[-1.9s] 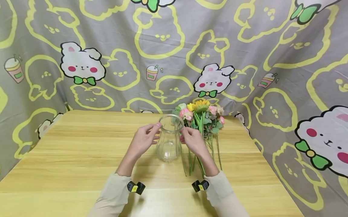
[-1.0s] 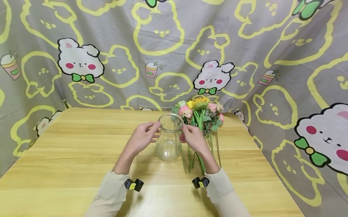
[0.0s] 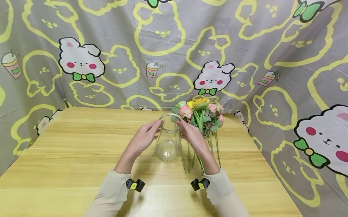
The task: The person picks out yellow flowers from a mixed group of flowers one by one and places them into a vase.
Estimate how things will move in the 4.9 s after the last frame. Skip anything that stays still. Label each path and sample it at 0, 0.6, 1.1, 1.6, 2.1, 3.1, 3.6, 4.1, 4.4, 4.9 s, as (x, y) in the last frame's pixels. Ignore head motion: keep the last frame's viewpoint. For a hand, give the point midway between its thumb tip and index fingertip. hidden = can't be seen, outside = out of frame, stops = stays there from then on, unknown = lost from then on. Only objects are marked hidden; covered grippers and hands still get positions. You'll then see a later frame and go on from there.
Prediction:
right hand: (178, 121) (178, 121) (178, 121) (178, 119) (178, 119) (178, 119) (180, 118) (189, 109) (196, 100) (204, 111)

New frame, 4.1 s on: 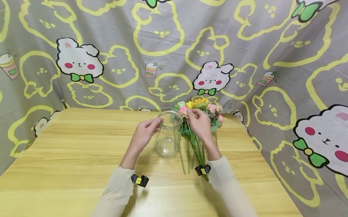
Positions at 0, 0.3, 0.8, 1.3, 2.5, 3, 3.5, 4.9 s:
yellow sunflower: (200, 104) (200, 104) (200, 104) (200, 104) (200, 104) (199, 103) (197, 96) (203, 27)
right hand: (188, 110) (195, 101) (204, 111) (203, 117) (204, 123) (206, 122) (203, 114) (196, 57)

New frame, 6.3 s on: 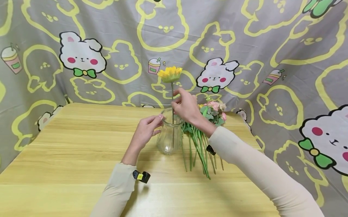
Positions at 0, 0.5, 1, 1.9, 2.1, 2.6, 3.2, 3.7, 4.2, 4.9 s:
yellow sunflower: (170, 75) (166, 82) (163, 84) (162, 84) (164, 84) stops
right hand: (172, 99) (170, 105) (168, 107) (168, 107) (168, 106) (170, 105) (183, 99) (198, 109) (204, 126) (205, 134)

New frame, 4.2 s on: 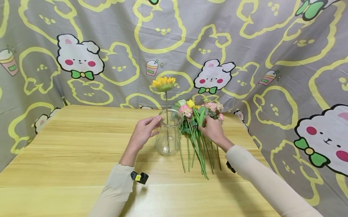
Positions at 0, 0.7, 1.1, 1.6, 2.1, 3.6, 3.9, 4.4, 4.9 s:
yellow tulip: (190, 104) (190, 104) (190, 104) (190, 102) (190, 90) (196, 10) (179, 23) (158, 51) (151, 65)
right hand: (202, 127) (202, 134) (202, 134) (206, 132) (205, 121) (191, 73) (182, 82) (174, 99) (169, 108)

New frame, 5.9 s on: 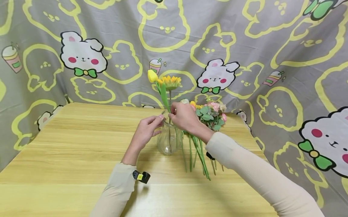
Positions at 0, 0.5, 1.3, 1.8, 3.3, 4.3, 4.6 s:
yellow tulip: (153, 76) (154, 79) (152, 84) stops
pink flower sprig with leaves: (189, 111) (189, 111) (189, 111) (189, 111) (190, 110) (193, 103) (204, 96)
right hand: (171, 115) (173, 118) (173, 113) (187, 104) (196, 140) (201, 135) (207, 129)

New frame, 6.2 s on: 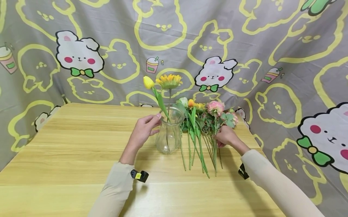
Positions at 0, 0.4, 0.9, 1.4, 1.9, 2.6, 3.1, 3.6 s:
orange tulip: (191, 104) (191, 104) (191, 104) (191, 104) (191, 104) (191, 103) (191, 100) (190, 92)
right hand: (217, 141) (217, 142) (214, 131) (198, 130) (195, 131) (196, 133) (197, 131) (198, 125)

